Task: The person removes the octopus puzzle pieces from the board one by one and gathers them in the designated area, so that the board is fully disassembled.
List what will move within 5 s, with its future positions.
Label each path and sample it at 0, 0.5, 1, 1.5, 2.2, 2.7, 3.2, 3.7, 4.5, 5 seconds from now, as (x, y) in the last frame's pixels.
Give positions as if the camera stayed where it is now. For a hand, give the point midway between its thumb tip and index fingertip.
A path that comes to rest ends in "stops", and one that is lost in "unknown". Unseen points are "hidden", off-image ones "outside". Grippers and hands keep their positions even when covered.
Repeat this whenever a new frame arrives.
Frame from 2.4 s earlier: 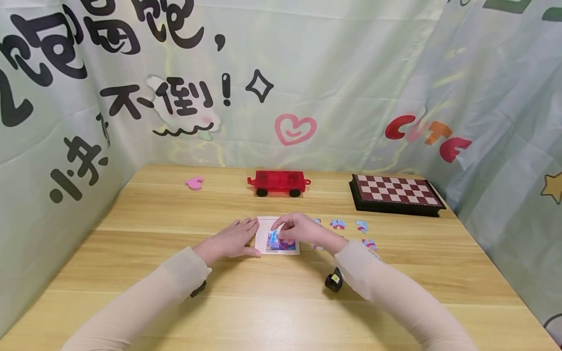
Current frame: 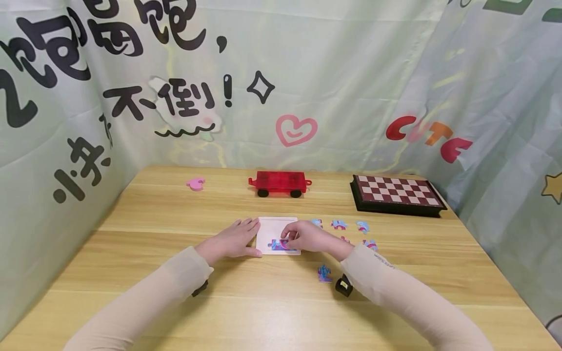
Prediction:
blue-purple octopus puzzle edge piece: (278, 245) (278, 245) (277, 245) (279, 244) (292, 240) (331, 257) (350, 274) stops
right hand: (289, 245) (285, 245) (286, 244) (286, 241) (303, 236) (341, 254) (360, 270) (359, 269) (326, 241) (296, 242)

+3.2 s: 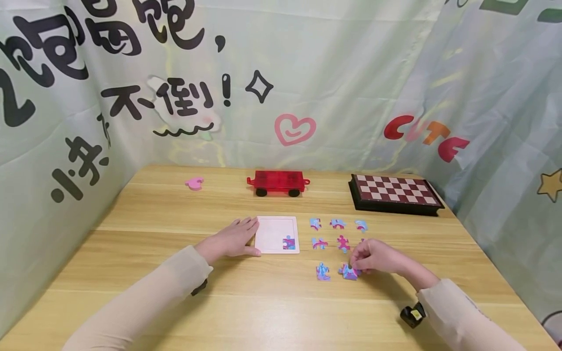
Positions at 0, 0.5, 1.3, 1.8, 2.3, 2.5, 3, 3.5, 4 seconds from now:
purple-pink octopus puzzle corner piece: (288, 243) (288, 243) (288, 243) (288, 243) (289, 244) (289, 243) (289, 243) (306, 236) (356, 251)
right hand: (358, 268) (358, 268) (324, 240) (295, 241) (293, 242) (294, 239) (295, 238) (313, 231) (363, 245)

